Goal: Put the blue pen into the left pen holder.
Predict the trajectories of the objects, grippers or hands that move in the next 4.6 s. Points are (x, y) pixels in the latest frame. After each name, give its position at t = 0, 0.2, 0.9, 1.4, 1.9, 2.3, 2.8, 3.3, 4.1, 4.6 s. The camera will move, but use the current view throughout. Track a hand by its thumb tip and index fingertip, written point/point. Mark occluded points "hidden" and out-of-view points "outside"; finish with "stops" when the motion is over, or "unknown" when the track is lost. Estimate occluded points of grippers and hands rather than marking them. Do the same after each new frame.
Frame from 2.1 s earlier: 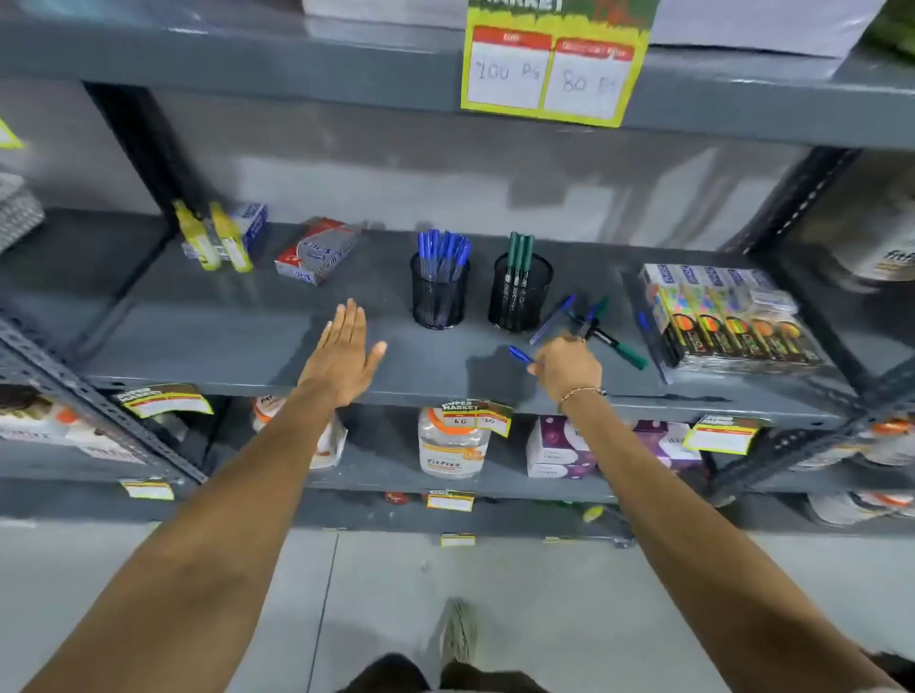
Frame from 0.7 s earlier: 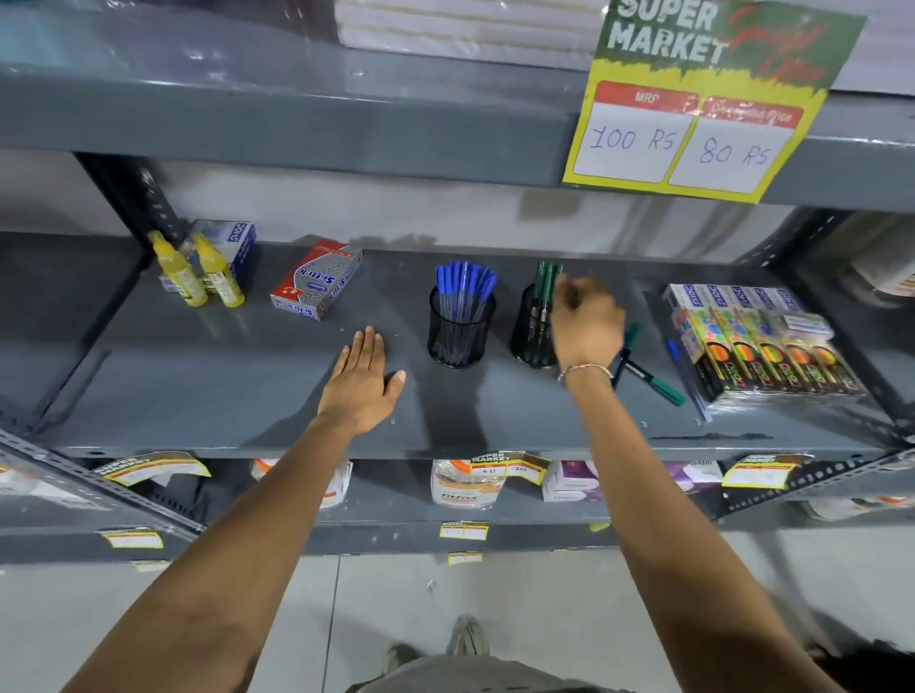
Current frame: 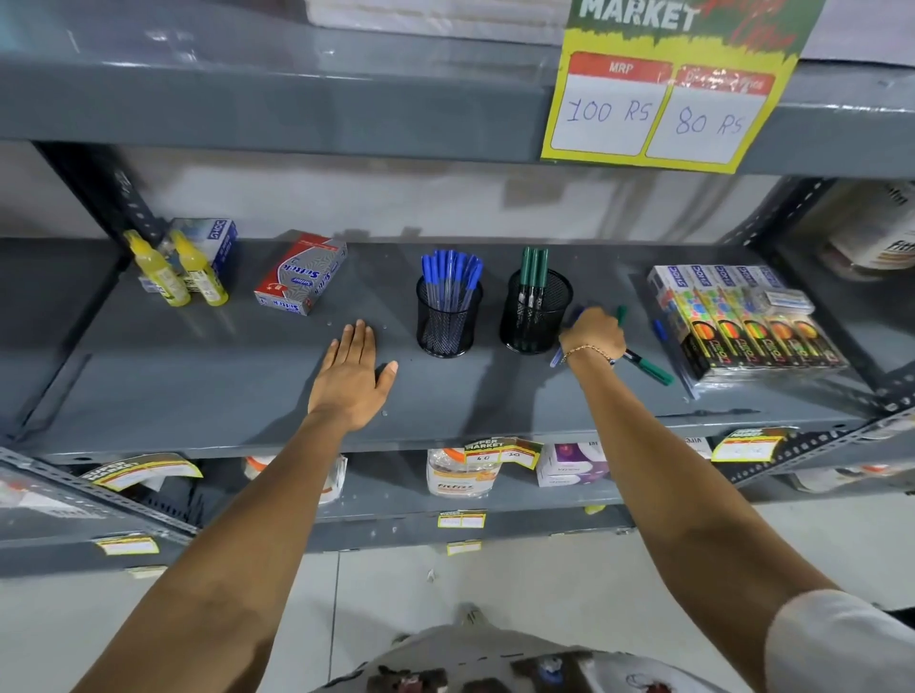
blue ballpoint pen: (566, 339) (581, 319) (459, 270) hidden hidden hidden hidden hidden hidden hidden
blue ballpoint pen: (603, 347) (603, 347) (603, 347) (599, 348) (596, 349) (598, 323) (490, 238) (464, 286) hidden hidden
blue ballpoint pen: (673, 357) (673, 357) (673, 357) (673, 357) (673, 357) (673, 357) (673, 357) (673, 357) (669, 344) (663, 262)
right hand: (574, 340)/(583, 333) (580, 323)/(586, 331) (455, 285)/(457, 297) (596, 281)/(591, 289) (595, 342)/(613, 353) (600, 321)/(608, 336) (489, 250)/(488, 251) (476, 290)/(474, 285) (667, 352)/(684, 347) (661, 274)/(680, 272)

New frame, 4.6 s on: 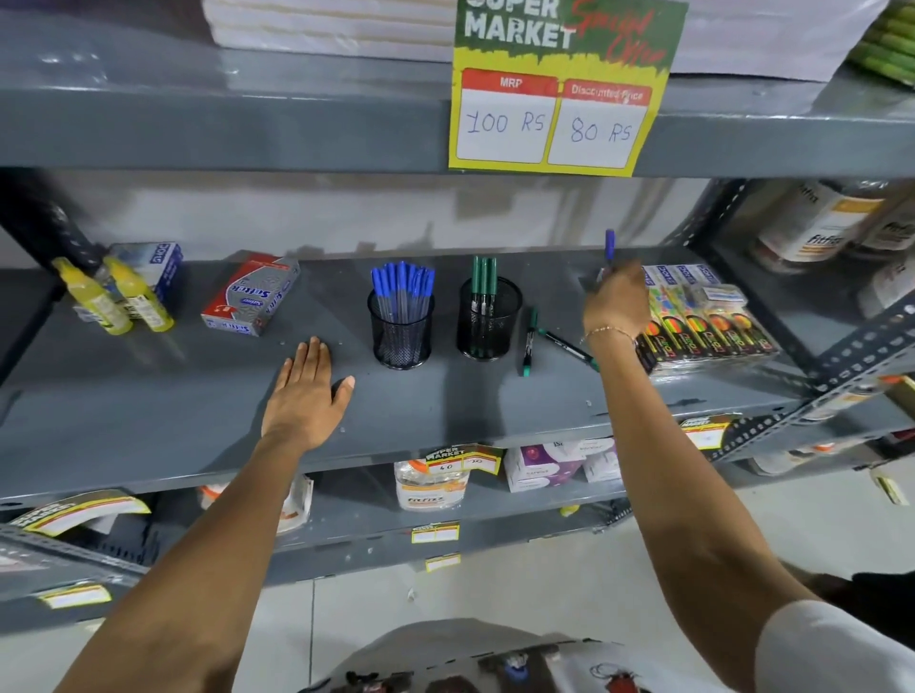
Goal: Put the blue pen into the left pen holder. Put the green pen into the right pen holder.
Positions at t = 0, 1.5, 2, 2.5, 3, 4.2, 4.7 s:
blue ballpoint pen: (605, 264) (423, 312) stops
green marker pen: (529, 342) (532, 337) (569, 244) (505, 283) (502, 294) hidden hidden
green marker pen: (572, 350) (572, 350) (572, 350) (572, 350) (572, 350) (577, 275) (506, 285)
right hand: (602, 275)/(620, 273) (529, 343)/(541, 341) (564, 250)/(570, 255) (505, 289)/(504, 308) (494, 295)/(505, 309) (607, 240)/(600, 259) (513, 268)/(527, 279)

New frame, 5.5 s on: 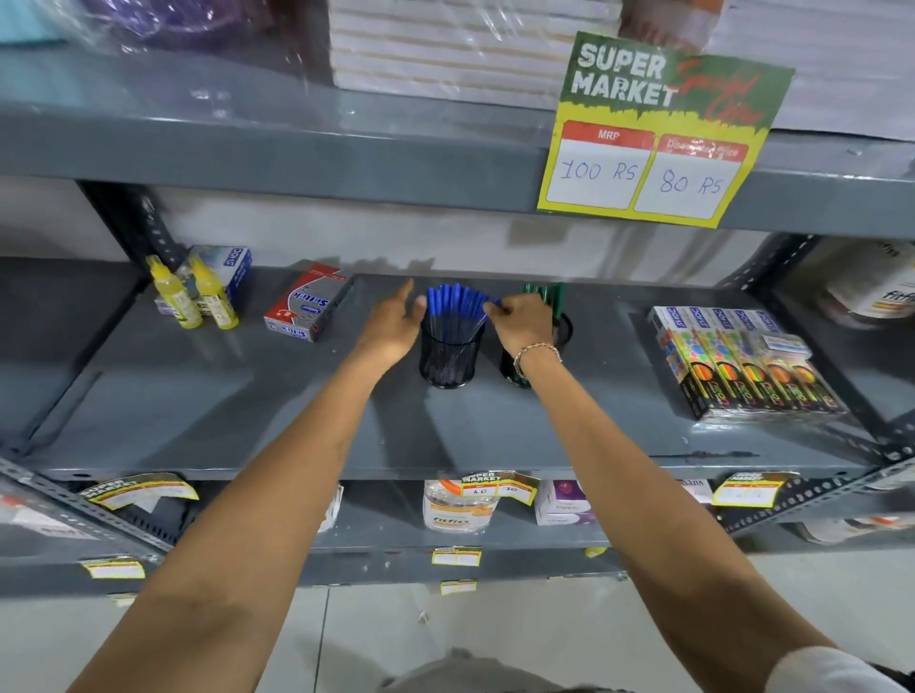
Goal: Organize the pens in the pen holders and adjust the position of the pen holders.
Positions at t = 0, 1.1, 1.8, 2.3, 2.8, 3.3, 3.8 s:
black mesh holder for blue pens: (450, 351) (450, 351) (450, 351) (450, 351) (451, 350) (452, 353) (454, 399)
black mesh holder for green pens: (540, 347) (540, 347) (540, 347) (540, 347) (540, 347) (539, 353) (561, 409)
bunch of blue pens: (453, 314) (454, 308) (451, 307) (453, 308) (454, 313) (454, 317) (459, 362)
left hand: (422, 299)/(407, 281) (449, 314)/(434, 285) (453, 312)/(441, 280) (445, 317)/(433, 273) (456, 353)/(395, 300) (472, 373)/(442, 337) (476, 426)/(443, 380)
right hand: (493, 306)/(506, 326) (472, 306)/(485, 281) (454, 313)/(467, 285) (464, 313)/(469, 294) (596, 309)/(586, 320) (511, 375)/(547, 341) (528, 430)/(564, 388)

